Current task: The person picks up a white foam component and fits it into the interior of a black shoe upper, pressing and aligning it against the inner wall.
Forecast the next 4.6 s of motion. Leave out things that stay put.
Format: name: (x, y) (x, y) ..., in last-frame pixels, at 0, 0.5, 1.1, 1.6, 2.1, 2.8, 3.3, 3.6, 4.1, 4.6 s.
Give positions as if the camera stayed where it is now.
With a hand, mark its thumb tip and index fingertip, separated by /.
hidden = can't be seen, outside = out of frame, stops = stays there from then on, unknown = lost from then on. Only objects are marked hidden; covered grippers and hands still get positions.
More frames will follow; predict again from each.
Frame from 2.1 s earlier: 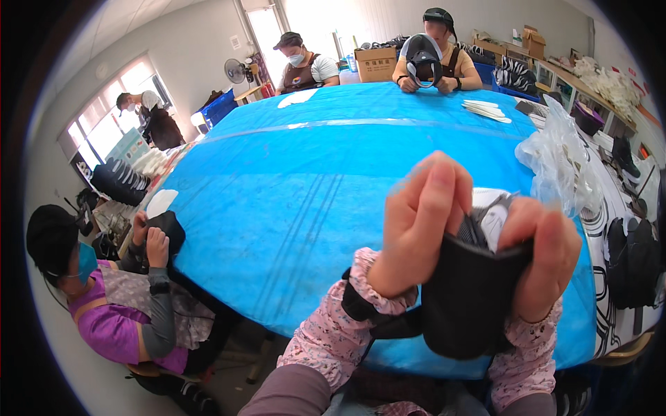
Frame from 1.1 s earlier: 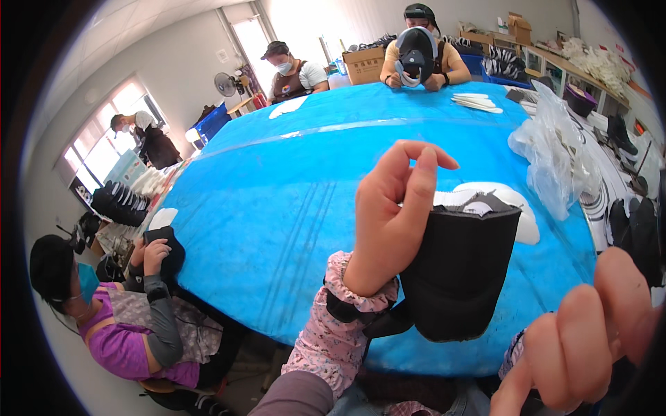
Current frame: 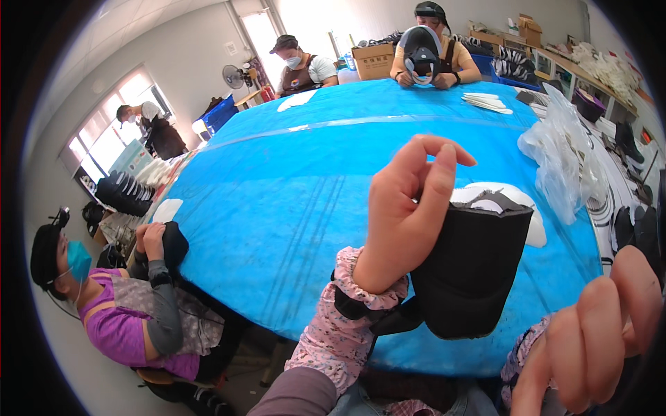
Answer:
black shoe upper: (470, 265) (469, 266) (471, 268) hidden hidden (469, 265) (466, 246) (468, 249) (464, 241) (467, 220)

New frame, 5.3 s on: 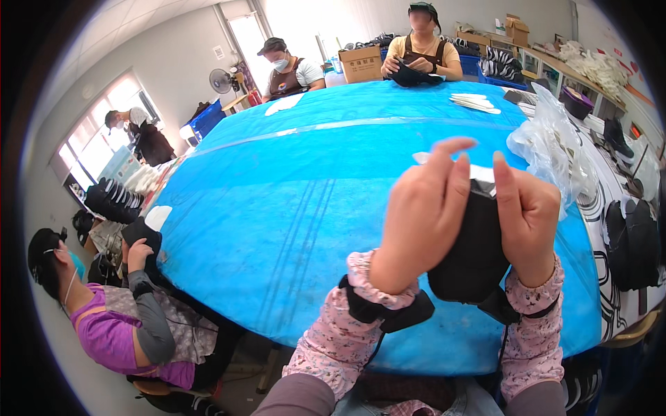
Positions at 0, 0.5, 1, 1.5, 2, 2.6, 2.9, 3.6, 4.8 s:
black shoe upper: (473, 241) (458, 259) (464, 272) (473, 289) (472, 293) (464, 273) (468, 289) (486, 250) (478, 268)
left hand: (460, 155)/(464, 144) (409, 130)/(459, 141) (418, 135)/(484, 175) (451, 152)/(502, 187) (446, 148)/(500, 190) (459, 154)/(475, 146) (496, 214)/(489, 140) (477, 167)/(470, 128) (485, 184)/(461, 217)
right hand: (494, 168)/(501, 200) (517, 160)/(505, 212) (541, 158)/(514, 220) (526, 163)/(501, 220) (542, 168)/(517, 238) (496, 201)/(523, 230) (519, 185)/(514, 233) (552, 161)/(534, 190) (536, 169)/(525, 212)

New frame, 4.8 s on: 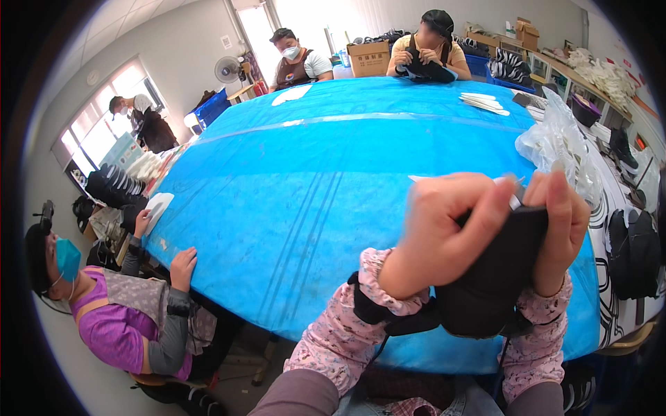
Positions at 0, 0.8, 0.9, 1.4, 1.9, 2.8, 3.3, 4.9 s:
black shoe upper: (491, 268) (473, 266) (476, 270) (482, 290) (483, 302) (484, 298) stops
left hand: (503, 185)/(477, 216) (483, 169)/(467, 207) (490, 172)/(472, 211) (511, 196)/(495, 236) (519, 221)/(523, 262) (516, 217)/(528, 251) (516, 216)/(526, 249) unknown
right hand: (551, 174)/(538, 215) (505, 209)/(495, 205) (503, 220)/(500, 210) (522, 245)/(520, 244) (537, 264)/(526, 269) (551, 261)/(522, 259) (548, 257)/(521, 257) (545, 252)/(522, 252)

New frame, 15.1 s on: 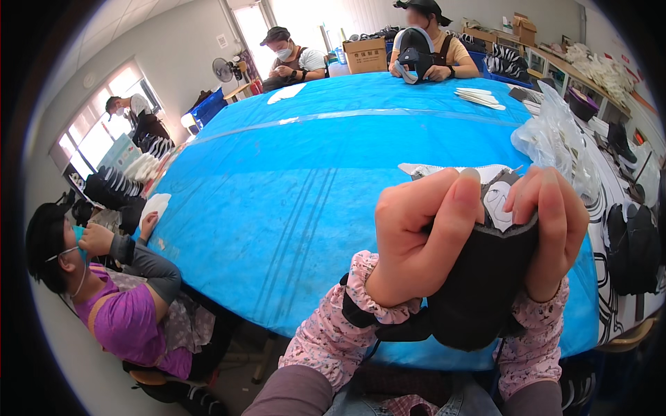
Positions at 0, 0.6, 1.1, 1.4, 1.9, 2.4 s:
black shoe upper: (481, 268) (478, 264) (477, 282) (478, 291) stops
left hand: (468, 180)/(465, 230) (446, 150)/(463, 218) (461, 163)/(465, 249) (473, 175)/(464, 263) (474, 177)/(465, 260) (477, 177)/(466, 258)
right hand: (549, 182)/(524, 216) (570, 178)/(532, 225) (547, 165)/(519, 231) (551, 180)/(520, 243) (557, 181)/(523, 243) unknown

